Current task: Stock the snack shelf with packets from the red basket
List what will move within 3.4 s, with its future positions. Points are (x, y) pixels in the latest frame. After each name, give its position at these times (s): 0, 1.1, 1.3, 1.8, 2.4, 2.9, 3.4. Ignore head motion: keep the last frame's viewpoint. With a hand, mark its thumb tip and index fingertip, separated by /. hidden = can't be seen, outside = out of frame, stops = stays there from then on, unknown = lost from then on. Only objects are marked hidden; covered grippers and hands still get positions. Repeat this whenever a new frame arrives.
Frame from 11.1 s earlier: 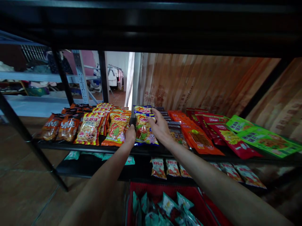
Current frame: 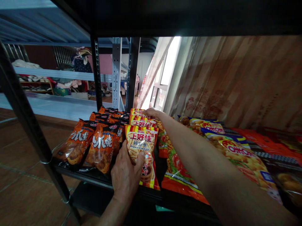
right hand: (141, 113)/(143, 115) (144, 116)/(144, 118) (145, 116)/(146, 117) (145, 116)/(146, 117) (148, 109)/(148, 112) (157, 115)/(159, 114) (157, 122)/(159, 116)

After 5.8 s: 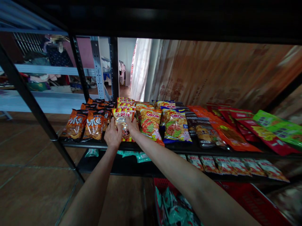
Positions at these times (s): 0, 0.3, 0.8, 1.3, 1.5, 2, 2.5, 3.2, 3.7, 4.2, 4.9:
left hand: (118, 123)/(112, 118) (116, 124)/(111, 120) (120, 126)/(111, 120) (153, 146)/(146, 134) (152, 146)/(145, 135) (153, 144)/(148, 135) (154, 146)/(149, 137) (185, 143)/(175, 132) (186, 144)/(177, 134) (185, 145)/(176, 134) (194, 205)/(195, 198)
right hand: (127, 116)/(131, 117) (135, 118)/(138, 112) (165, 159)/(161, 146) (166, 151)/(162, 142) (162, 146)/(159, 139) (160, 145)/(160, 137) (166, 150)/(163, 139) (194, 138)/(189, 132) (193, 139)/(189, 133) (190, 139)/(189, 132) (234, 210)/(225, 190)

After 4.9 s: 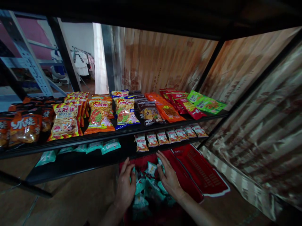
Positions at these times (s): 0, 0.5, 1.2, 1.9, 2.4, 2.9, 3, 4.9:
left hand: (131, 171)/(135, 165) (156, 136)/(153, 126) (156, 127)/(148, 119) (158, 134)/(153, 124) (147, 187)/(145, 173) outside/(142, 218) outside/(142, 222) (131, 214)/(134, 207)
right hand: (158, 163)/(155, 152) (161, 107)/(162, 105) (156, 107)/(154, 106) (164, 113)/(162, 110) (168, 154)/(164, 147) (167, 185)/(161, 179) (167, 186)/(162, 181) (135, 201)/(135, 196)

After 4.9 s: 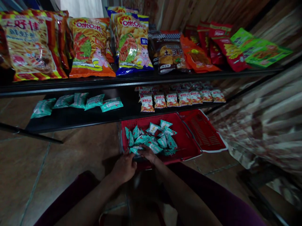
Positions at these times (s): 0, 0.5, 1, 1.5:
small teal and white snack packet: (137, 150) (144, 145) (140, 148) (139, 141)
left hand: (135, 162)/(137, 156) (137, 146)/(136, 148) (139, 148)/(136, 143) (140, 144)/(136, 137)
right hand: (138, 151)/(138, 148) (146, 150)/(145, 143) (146, 154)/(143, 147) (144, 129)/(145, 127)

